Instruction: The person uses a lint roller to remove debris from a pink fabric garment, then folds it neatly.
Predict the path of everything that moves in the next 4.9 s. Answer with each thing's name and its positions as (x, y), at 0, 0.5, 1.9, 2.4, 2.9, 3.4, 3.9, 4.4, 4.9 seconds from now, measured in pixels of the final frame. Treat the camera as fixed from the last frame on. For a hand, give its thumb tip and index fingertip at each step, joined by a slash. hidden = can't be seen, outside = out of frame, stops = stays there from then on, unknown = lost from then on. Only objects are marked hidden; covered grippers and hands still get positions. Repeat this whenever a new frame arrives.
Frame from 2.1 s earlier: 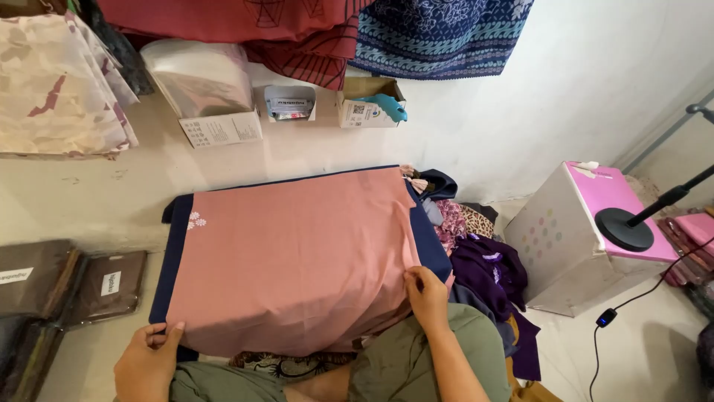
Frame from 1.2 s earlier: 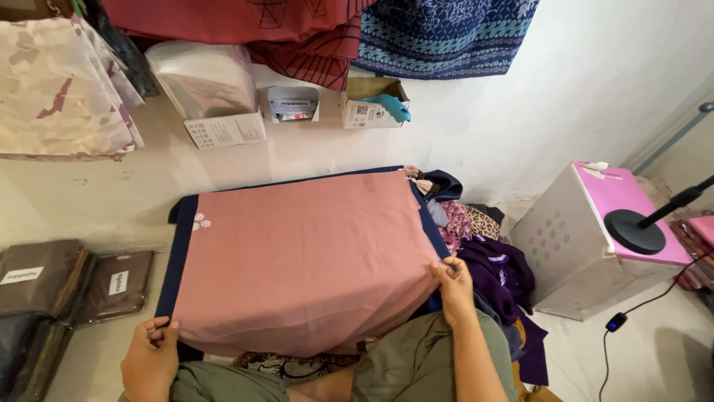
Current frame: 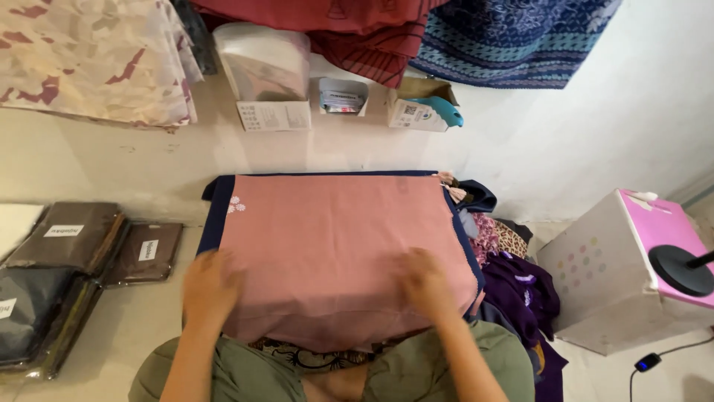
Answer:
teal lint roller: (443, 109) (443, 109) (412, 166) (274, 210) (307, 246) (318, 199) (363, 267) (359, 185) (415, 288)
left hand: (239, 268)/(228, 255) (273, 243)/(261, 217) (211, 223)/(213, 213) (226, 223)/(230, 210) (258, 221)/(252, 205) (271, 235)/(259, 215) stops
right hand: (394, 275)/(396, 264) (427, 219)/(435, 202) (439, 217)/(445, 200) (285, 234)/(287, 213) (323, 280)/(328, 254) (328, 229)/(330, 203) (379, 304)/(381, 279) (368, 210)/(370, 191) (434, 320)/(431, 304)

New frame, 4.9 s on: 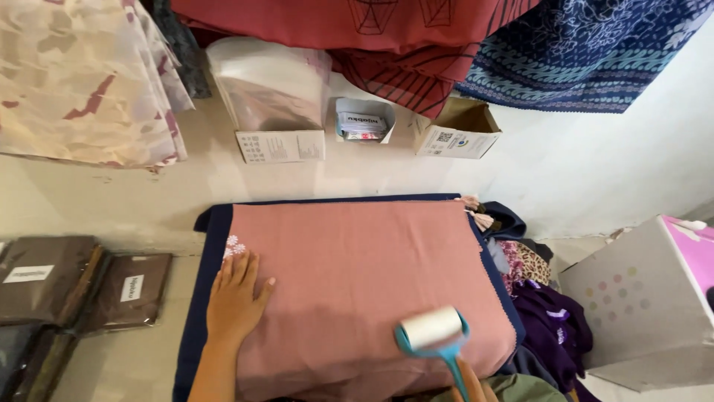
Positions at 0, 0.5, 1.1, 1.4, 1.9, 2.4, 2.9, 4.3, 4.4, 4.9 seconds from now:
pink fabric garment: (363, 296) (363, 296) (363, 296) (363, 296) (363, 296) (363, 296) (363, 296) (345, 306) (348, 307) (354, 309)
teal lint roller: (441, 342) (413, 210) (485, 343) (452, 231) (365, 282) (375, 304) (517, 307) (478, 137) stops
left hand: (272, 282)/(255, 254) (268, 283)/(251, 256) (270, 282)/(254, 254) (267, 284)/(252, 257) (252, 281)/(246, 259) (262, 303)/(250, 276) (260, 304)/(246, 278) (187, 359)/(187, 397) (193, 360)/(183, 389) (218, 383)/(200, 386)
right hand: (463, 379)/(458, 359) (420, 230)/(423, 214) (504, 379)/(507, 359) (459, 256)/(465, 233) (396, 305)/(385, 279) (405, 314)/(391, 293) (556, 321)/(535, 301) (502, 341)/(515, 348) (494, 349)/(506, 347) (485, 354)/(490, 359)

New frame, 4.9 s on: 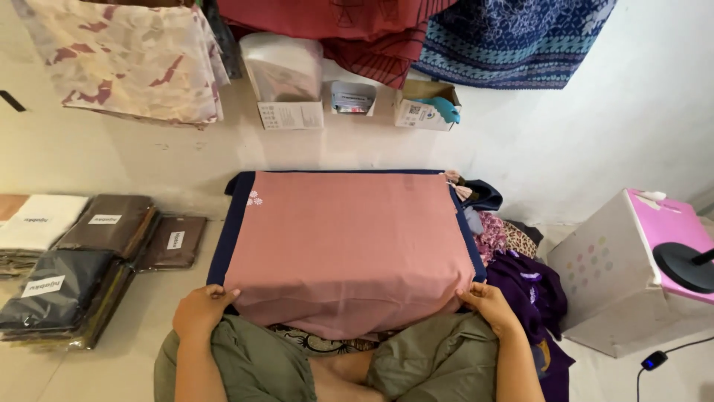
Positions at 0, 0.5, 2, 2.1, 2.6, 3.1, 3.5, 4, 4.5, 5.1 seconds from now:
pink fabric garment: (349, 251) (354, 248) (348, 236) (348, 236) (340, 236) (344, 242) (343, 238) (340, 238) (348, 241) (361, 239)
left hand: (239, 288)/(226, 295) (228, 251)/(238, 259) (247, 175)/(241, 163) (235, 201)/(224, 198) (239, 259)/(233, 262) (226, 259)/(222, 260) (228, 257)/(223, 256) (235, 257)/(222, 258) (238, 264)/(230, 262) (288, 241)/(281, 219)
right hand: (456, 291)/(460, 295) (479, 254)/(475, 254) (469, 185)/(477, 184) (480, 214)/(482, 222) (449, 259)/(457, 272) (483, 267)/(494, 267) (444, 251)/(443, 257) (468, 248)/(477, 252) (479, 268)/(486, 254) (398, 226)/(397, 210)

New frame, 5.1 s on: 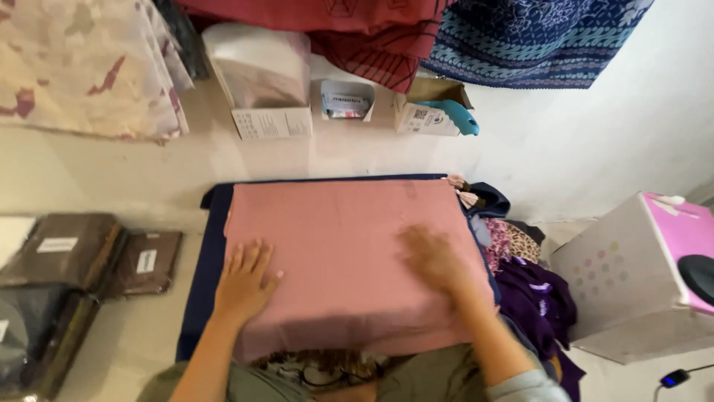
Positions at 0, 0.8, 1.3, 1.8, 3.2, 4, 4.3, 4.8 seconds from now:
teal lint roller: (456, 115) (456, 115) (447, 101) (321, 287) (374, 294) (399, 287) (402, 259) (351, 226)
left hand: (279, 276)/(269, 249) (284, 236)/(272, 211) (227, 242)/(224, 226) (219, 241)/(224, 228) (278, 275)/(273, 259) (319, 243)/(312, 230) (307, 248)/(293, 231) (284, 249)/(269, 230)
right hand: (404, 257)/(402, 235) (451, 202)/(455, 187) (464, 114)/(465, 106) (346, 314)/(343, 285) (395, 324)/(399, 291) (431, 294)/(417, 259) (429, 268)/(419, 241) (378, 238)/(373, 215)

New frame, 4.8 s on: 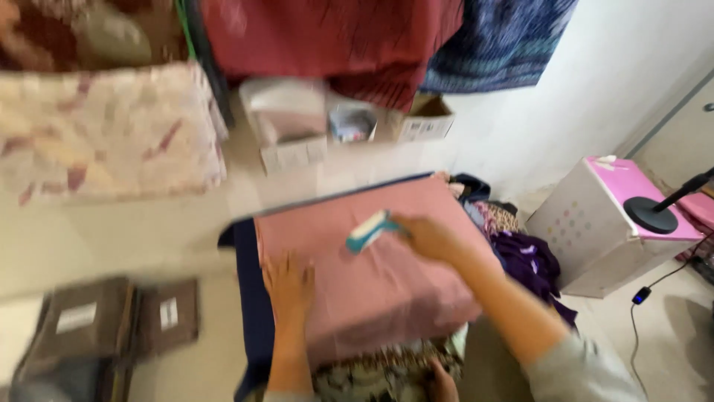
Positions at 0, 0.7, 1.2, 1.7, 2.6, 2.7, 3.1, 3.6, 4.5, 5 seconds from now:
teal lint roller: (374, 229) (366, 236) (366, 236) (366, 236) (341, 235) (324, 217) (388, 274) (366, 211) (402, 205) (474, 287)
right hand: (400, 234)/(390, 216) (436, 285)/(433, 266) unknown

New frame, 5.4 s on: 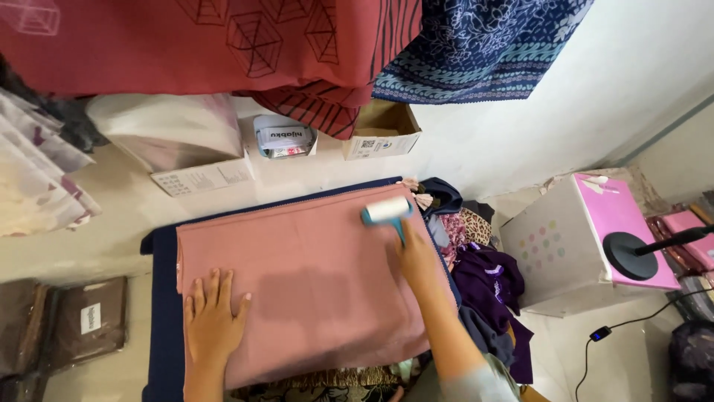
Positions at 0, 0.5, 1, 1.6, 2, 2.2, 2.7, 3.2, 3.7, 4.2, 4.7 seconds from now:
teal lint roller: (392, 217) (433, 297) (403, 207) (247, 339) (350, 293) (436, 276) (432, 149) (395, 141) stops
left hand: (247, 298)/(228, 271) (248, 299)/(228, 272) (245, 300)/(226, 273) (218, 313)/(210, 293) (222, 321)/(210, 295) (222, 321)/(208, 295) (220, 319)/(205, 292) (171, 357)/(173, 343) (187, 393)/outside outside outside/(196, 396)
right hand: (398, 240)/(402, 217) (440, 327)/(448, 299) (411, 228)/(416, 210) (273, 338)/(258, 328) (376, 295)/(357, 284) (458, 281)/(440, 267) (454, 184)/(447, 152) (461, 212)/(445, 209) (452, 303)/(461, 301) (449, 306)/(452, 306) (453, 305)/(454, 307)

